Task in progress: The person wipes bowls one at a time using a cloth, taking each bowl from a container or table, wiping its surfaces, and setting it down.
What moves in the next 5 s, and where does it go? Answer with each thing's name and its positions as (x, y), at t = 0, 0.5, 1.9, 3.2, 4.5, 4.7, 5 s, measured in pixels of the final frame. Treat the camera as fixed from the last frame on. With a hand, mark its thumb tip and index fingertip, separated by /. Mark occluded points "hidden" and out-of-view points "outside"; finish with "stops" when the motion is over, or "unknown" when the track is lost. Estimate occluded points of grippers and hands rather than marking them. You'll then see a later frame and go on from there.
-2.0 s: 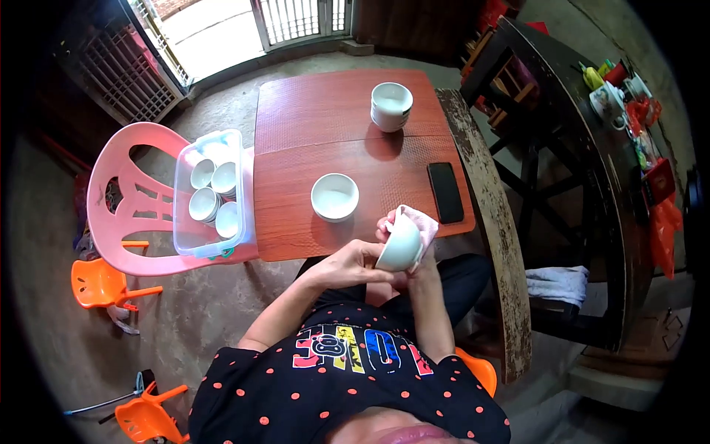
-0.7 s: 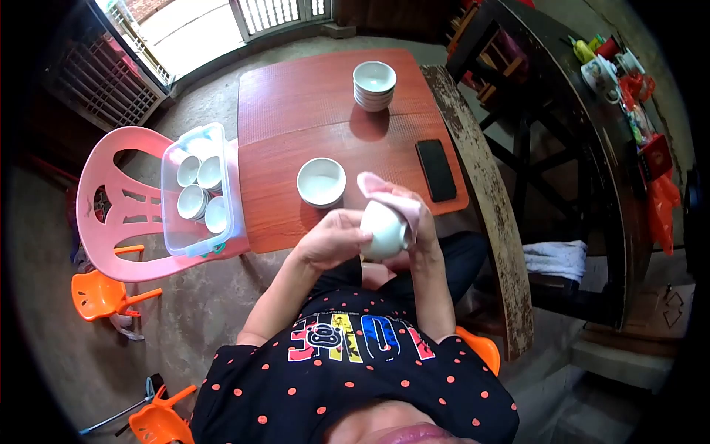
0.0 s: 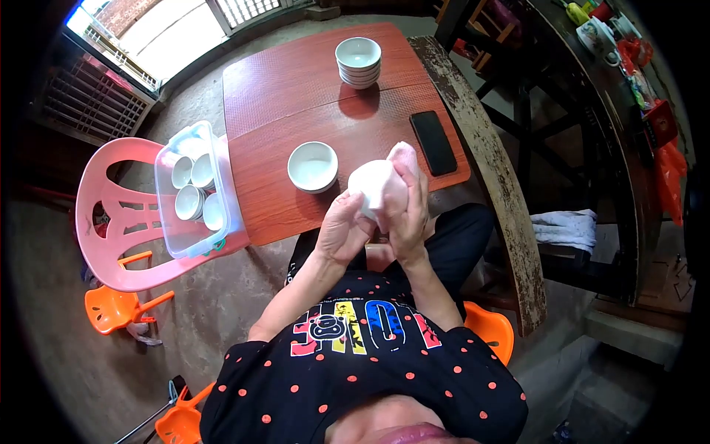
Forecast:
white ceramic bowl: (371, 189) (361, 199) (310, 163) stops
white ceramic bowl: (203, 170) (203, 170) (203, 170) (191, 165) (385, 253) (391, 269) (407, 265)
pink cloth: (390, 183) (419, 212) (402, 237) (401, 243) (409, 233) (409, 257) (417, 264)
left hand: (358, 192)/(373, 178) (340, 209)/(355, 193) (308, 186)/(305, 162) (199, 170)/(199, 174) (384, 273)/(378, 268) (397, 283)/(392, 276) (421, 279)/(420, 268)
right hand: (387, 192)/(399, 164) (441, 201)/(423, 187) (422, 217)/(401, 213) (422, 225)/(395, 212) (399, 223)/(390, 228) (400, 241)/(402, 250) (420, 249)/(411, 232)

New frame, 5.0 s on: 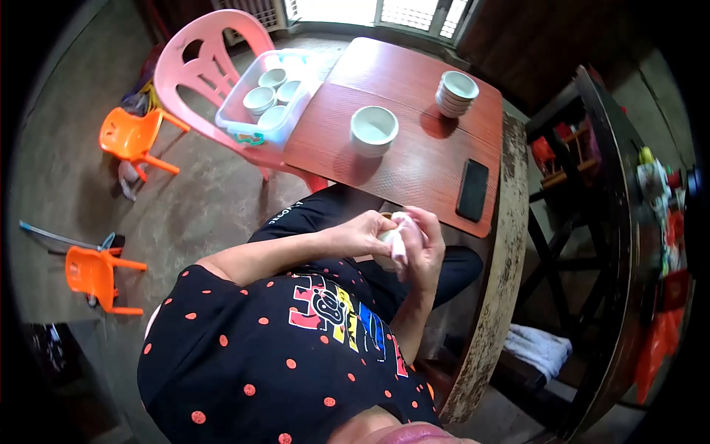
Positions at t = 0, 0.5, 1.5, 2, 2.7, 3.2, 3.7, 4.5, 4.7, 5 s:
white ceramic bowl: (394, 238) (426, 277) (411, 281) (413, 282) (409, 290) (414, 289) (404, 298) (437, 273) (423, 289) (432, 272)
pink cloth: (404, 239) (431, 272) (436, 268) (411, 281) (425, 281) (427, 285) (413, 282) (456, 270) (443, 276) (452, 278)
left hand: (399, 251)/(403, 246) (431, 277)/(431, 270) (422, 237)/(437, 245) (405, 294)/(421, 280) (399, 301)/(410, 292) (405, 304)/(407, 293) (404, 288)/(418, 282) (429, 293)/(434, 281) (419, 283)/(428, 279) (425, 251)/(439, 248)
right hand: (415, 225)/(417, 208) (448, 262)/(443, 246) (448, 259)/(441, 235) (420, 272)/(410, 252) (433, 267)/(428, 252) (443, 260)/(426, 257) (423, 267)/(420, 253) (461, 270)/(453, 241) (456, 271)/(445, 249) (456, 284)/(468, 255)

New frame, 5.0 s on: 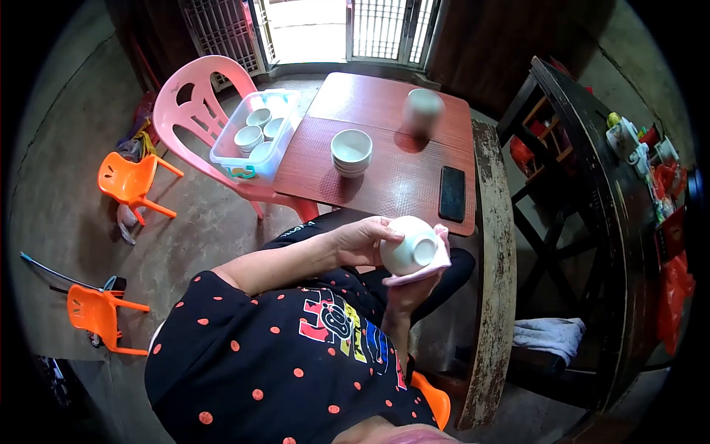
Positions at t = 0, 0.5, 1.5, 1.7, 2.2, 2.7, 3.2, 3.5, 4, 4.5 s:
white ceramic bowl: (408, 245) (412, 239) (342, 205) (319, 218) (313, 230) (286, 214) (266, 210) (259, 220) (247, 242) (262, 216)
pink cloth: (435, 260) (431, 259) (376, 217) (344, 213) (328, 211) (300, 194) (283, 193) (274, 205) (240, 236) (286, 204)
left hand: (402, 234)/(418, 234) (403, 252)/(419, 242) (323, 202)/(345, 199) (309, 222)/(328, 217) (302, 255)/(308, 252) (276, 232)/(292, 227) (259, 233)/(276, 221) (253, 239)/(276, 223) (223, 218)/(267, 197) (248, 219)/(272, 208)
right hand: (439, 263)/(447, 237) (416, 266)/(447, 234) (378, 211)/(366, 192) (344, 206)/(337, 192) (330, 205)/(318, 200) (300, 189)/(295, 178) (278, 180)/(272, 172) (276, 180)/(266, 177) (235, 214)/(231, 207) (278, 189)/(275, 170)

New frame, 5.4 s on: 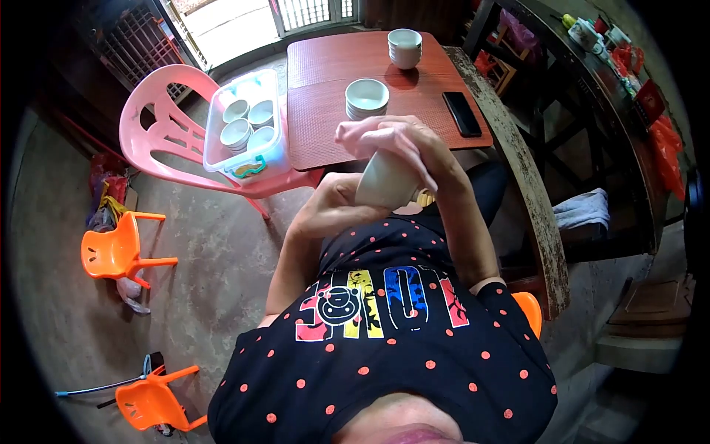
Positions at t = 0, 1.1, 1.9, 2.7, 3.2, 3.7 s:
white ceramic bowl: (387, 181) (372, 145) (361, 175) (354, 161) (389, 148) (368, 146)
pink cloth: (384, 142) (403, 120) (373, 137) (348, 131) (395, 106) (396, 119)
left hand: (384, 216)/(390, 197) (381, 192)/(382, 167) (325, 177)/(356, 159) (352, 173)/(358, 156) (384, 197)/(391, 183) (369, 186)/(372, 165)
right hand: (384, 155)/(355, 140) (403, 114)/(375, 104) (379, 131)/(352, 123) (344, 146)/(329, 120) (385, 121)/(363, 116) (391, 110)/(364, 105)

